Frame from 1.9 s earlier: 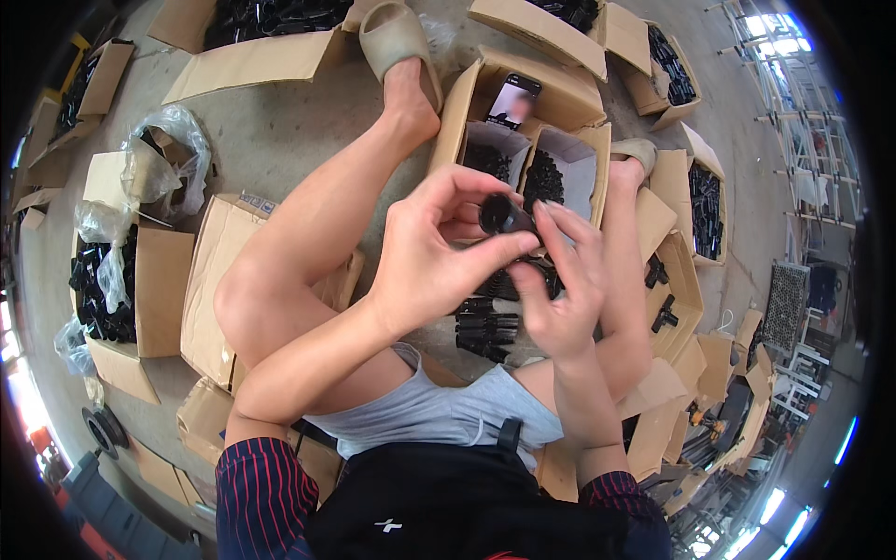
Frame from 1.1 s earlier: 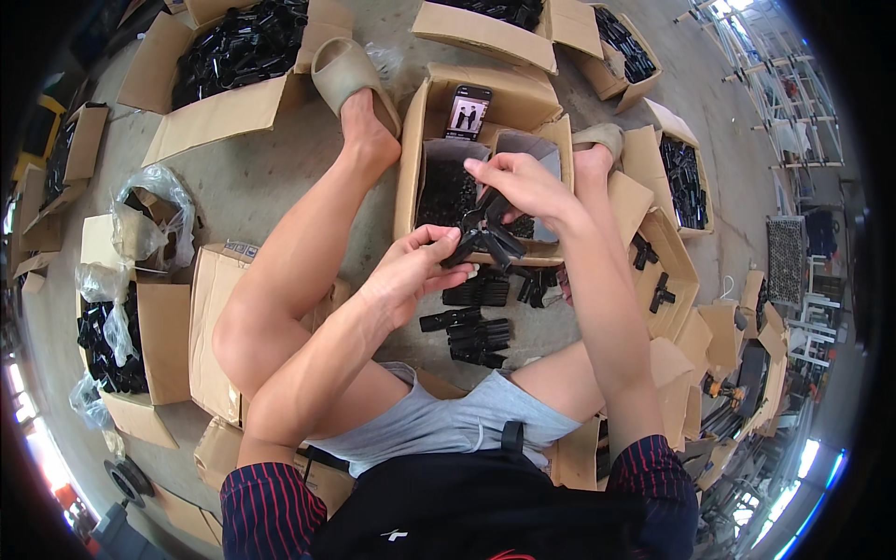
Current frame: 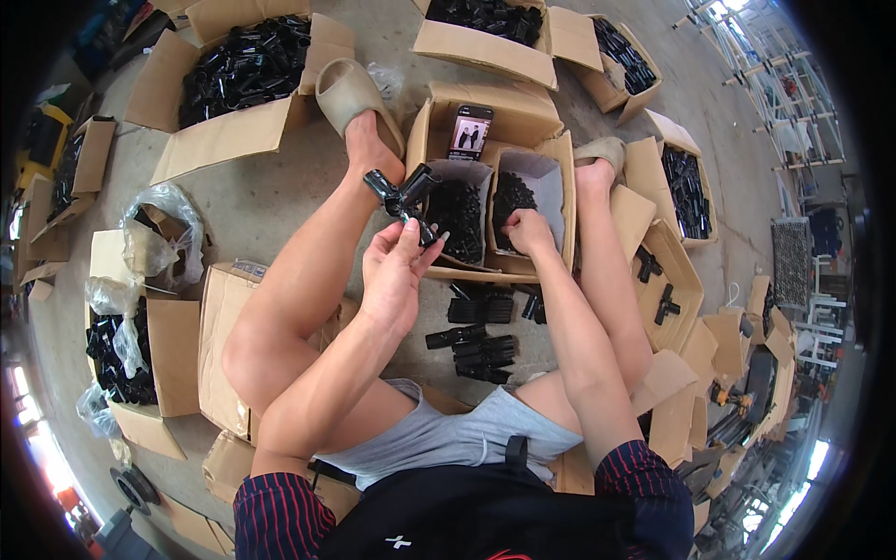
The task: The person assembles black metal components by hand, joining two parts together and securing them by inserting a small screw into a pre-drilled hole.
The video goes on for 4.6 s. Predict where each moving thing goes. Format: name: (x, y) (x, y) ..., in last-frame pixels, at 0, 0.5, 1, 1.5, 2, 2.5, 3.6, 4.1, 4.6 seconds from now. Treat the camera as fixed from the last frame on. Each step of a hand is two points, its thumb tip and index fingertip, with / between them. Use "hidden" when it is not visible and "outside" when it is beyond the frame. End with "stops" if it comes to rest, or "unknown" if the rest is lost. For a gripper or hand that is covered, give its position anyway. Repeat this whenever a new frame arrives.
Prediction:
black metal T-joint assembly: (405, 200) (427, 210) (427, 207) (432, 204) (431, 204) (436, 205) stops
left hand: (411, 221)/(413, 226) (427, 232)/(428, 234) (431, 238)/(424, 235) (437, 238)/(427, 233) (438, 240)/(427, 235) (443, 242)/(427, 235) stops
right hand: (505, 228)/(510, 225) (483, 219)/(475, 210) (443, 226)/(446, 219) (451, 226)/(453, 222) (449, 223)/(452, 225) (458, 229)/(456, 222) stops

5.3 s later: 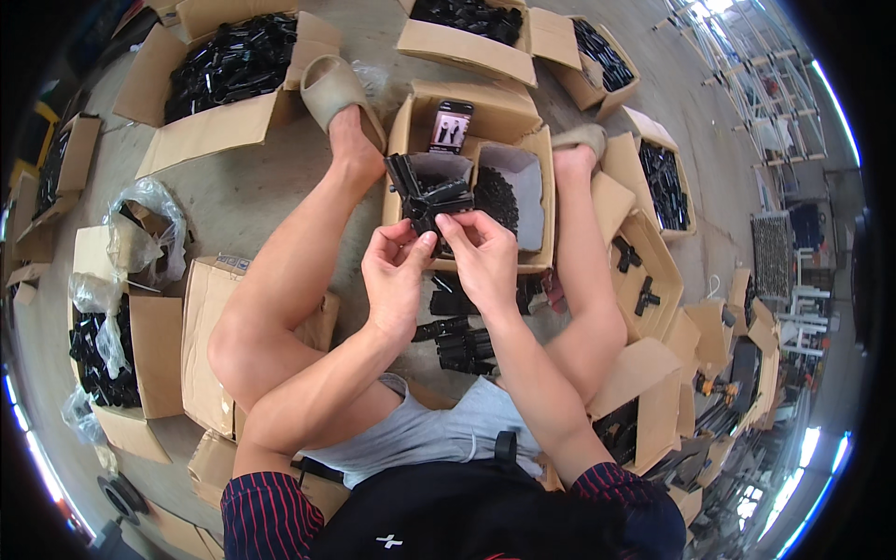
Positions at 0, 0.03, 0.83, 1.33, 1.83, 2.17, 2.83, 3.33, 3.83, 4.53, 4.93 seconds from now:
black metal T-joint assembly: (426, 197) (424, 197) (426, 213) (416, 221) (409, 232) (413, 235) (411, 234) (414, 237) (414, 240) (414, 246) (429, 247)
left hand: (430, 235)/(414, 227) (430, 236)/(414, 228) (441, 257)/(426, 246) (434, 264)/(424, 251) (429, 274)/(422, 262) (430, 277)/(424, 264) (429, 278)/(425, 266) (432, 280)/(427, 268) (432, 281)/(427, 268) (431, 282)/(426, 272) (439, 279)/(431, 267)
right hand: (443, 220)/(442, 221) (444, 221)/(443, 222) (461, 245)/(459, 244) (464, 264)/(464, 258) (450, 271)/(452, 270) (457, 275)/(456, 276) (450, 275)/(448, 273) (462, 279)/(457, 274) (456, 279)/(451, 271) (455, 280)/(452, 278) (512, 272)/(504, 252)

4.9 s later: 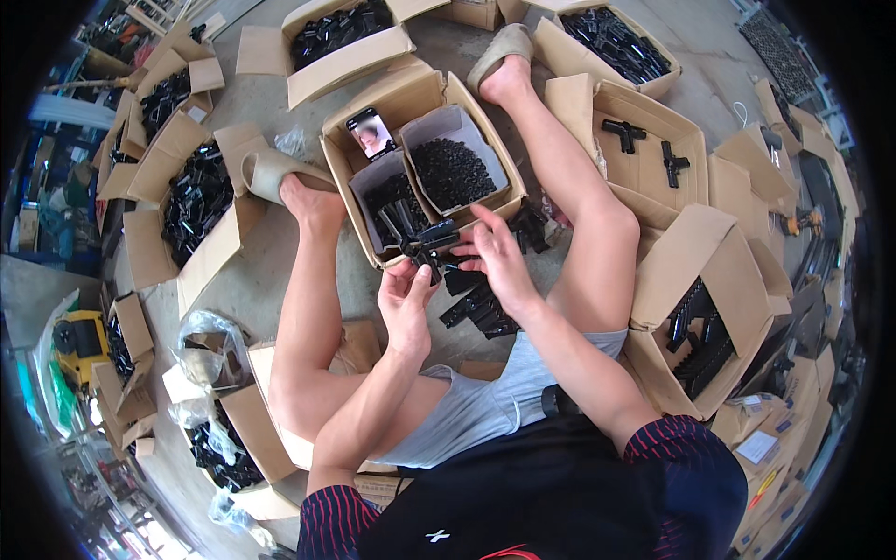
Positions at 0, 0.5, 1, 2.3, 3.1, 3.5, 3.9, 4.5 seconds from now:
black metal T-joint assembly: (424, 241) (452, 243) (479, 243) (629, 171) stops
black metal angled half-clamp: hidden hidden hidden hidden hidden (482, 308) (461, 262) (393, 249)
black metal angled half-clamp: hidden hidden hidden hidden hidden (515, 303) (515, 269) (549, 284)
left hand: (421, 269)/(411, 263) (441, 273)/(443, 265) (467, 281)/(472, 262) (427, 256)/(435, 262) (483, 309)/(493, 274) (484, 322)/(478, 303) (476, 294)/(484, 271) (422, 257)/(416, 254)
right hand: (475, 228)/(470, 211) (479, 260)/(468, 232) (504, 235)/(507, 228) (522, 242)/(534, 218) (509, 306)/(507, 291) (528, 314)/(512, 285) (528, 278)/(521, 233) (553, 263)/(551, 252)

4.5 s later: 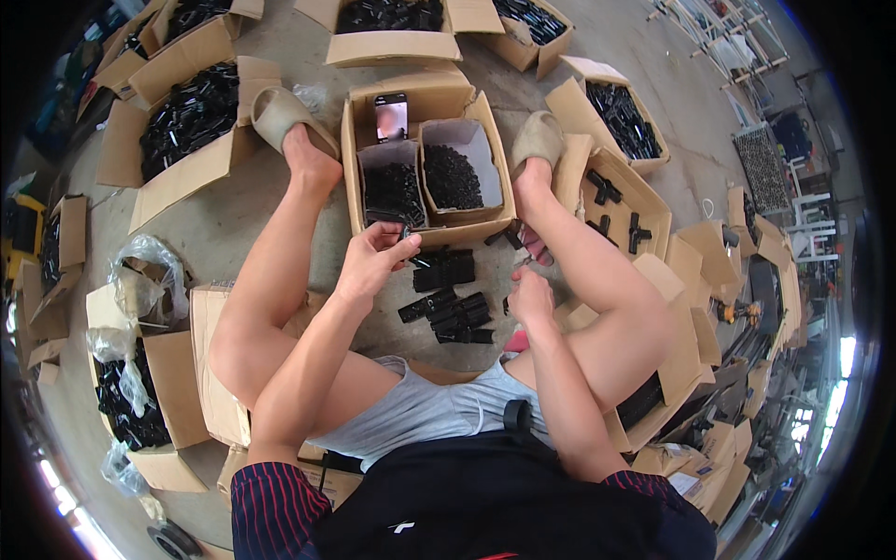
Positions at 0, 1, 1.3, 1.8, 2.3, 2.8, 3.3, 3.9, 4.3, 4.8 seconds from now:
black metal angled half-clamp: (391, 224) (422, 235) (424, 238) (423, 240) (279, 167) (279, 178) (339, 187) (364, 195) (372, 198) (377, 200)
black metal angled half-clamp: (510, 304) (473, 224) (461, 234) (463, 238) (323, 132) (316, 143) (387, 161) (414, 172) (420, 178) (425, 183)
small black screw: hidden hidden hidden hidden hidden hidden (403, 186) (412, 189) (414, 197) (420, 200)
left hand: (418, 239)/(409, 236) (434, 249)/(438, 247) (437, 252)/(443, 250) (442, 254)/(448, 248) (319, 167)/(312, 158) (315, 172)/(307, 167) (373, 190)/(372, 183) (397, 206)/(398, 192) (407, 211)/(403, 195) (412, 211)/(400, 195)
right hand: (518, 286)/(519, 275) (469, 226)/(467, 207) (450, 239)/(452, 227) (453, 240)/(456, 231) (445, 181)/(440, 168) (413, 175)/(415, 172) (413, 183)/(414, 172) (422, 191)/(427, 182) (417, 199)/(421, 189) (424, 201)/(426, 194)

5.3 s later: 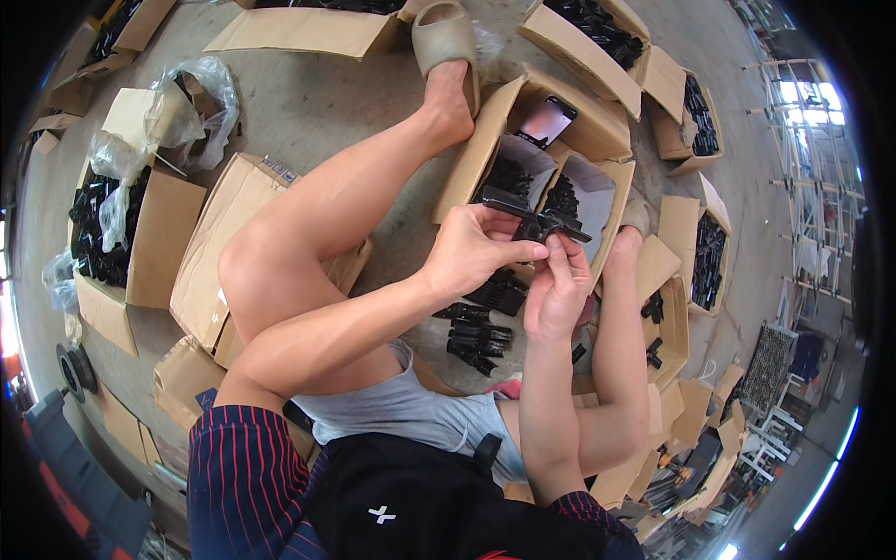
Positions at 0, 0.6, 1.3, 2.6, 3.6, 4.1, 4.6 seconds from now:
black metal angled half-clamp: (512, 210) (511, 237) (508, 183) (488, 187) (486, 188) (482, 194) (484, 199)
black metal angled half-clamp: (561, 230) (527, 231) (550, 192) (537, 192) (536, 198) (532, 201) (529, 207)
left hand: (537, 251)/(531, 224) (521, 256)/(512, 215) (507, 194)/(519, 204) (503, 208)/(499, 204) (504, 216)/(497, 207) (498, 221)/(490, 212) (494, 224)/(490, 219)
right hand: (556, 241)/(557, 234) (537, 236)/(529, 227) (571, 215)/(570, 212) (526, 213)/(528, 204) (524, 209)/(525, 207) (516, 211)/(517, 208) (516, 221)/(509, 214)

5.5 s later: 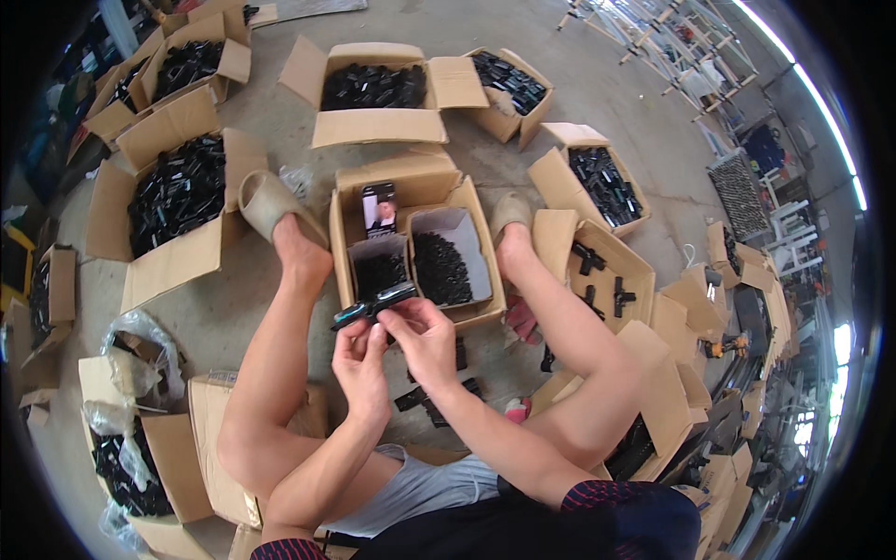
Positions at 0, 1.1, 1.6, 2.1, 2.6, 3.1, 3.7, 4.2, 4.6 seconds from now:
black metal angled half-clamp: (354, 314) (370, 301) (353, 295) (372, 298) (375, 303) (382, 308) (328, 288) (328, 285) (337, 286)
black metal angled half-clamp: (393, 295) (420, 308) (359, 313) (385, 316) (388, 322) (415, 345) (362, 325) stops
black metal straight half-clamp: (414, 399) (414, 399) (414, 399) (412, 392) (433, 307) (393, 341) (343, 322) (323, 316) (327, 321)
left hand: (376, 328)/(370, 324) (380, 305)/(383, 287) (367, 308)/(357, 283) (389, 311)/(383, 286) (384, 308)/(395, 299) (386, 315)/(393, 298) (343, 298)/(339, 279) (343, 296)/(336, 280) (350, 298)/(346, 284)
right hand: (388, 312)/(388, 306) (430, 314)/(430, 293) (440, 384)/(439, 378) (413, 401)/(409, 392) (483, 330)/(487, 325) (445, 360)/(451, 360) (459, 253)/(459, 243) (400, 282)/(400, 282) (397, 267)/(401, 263)

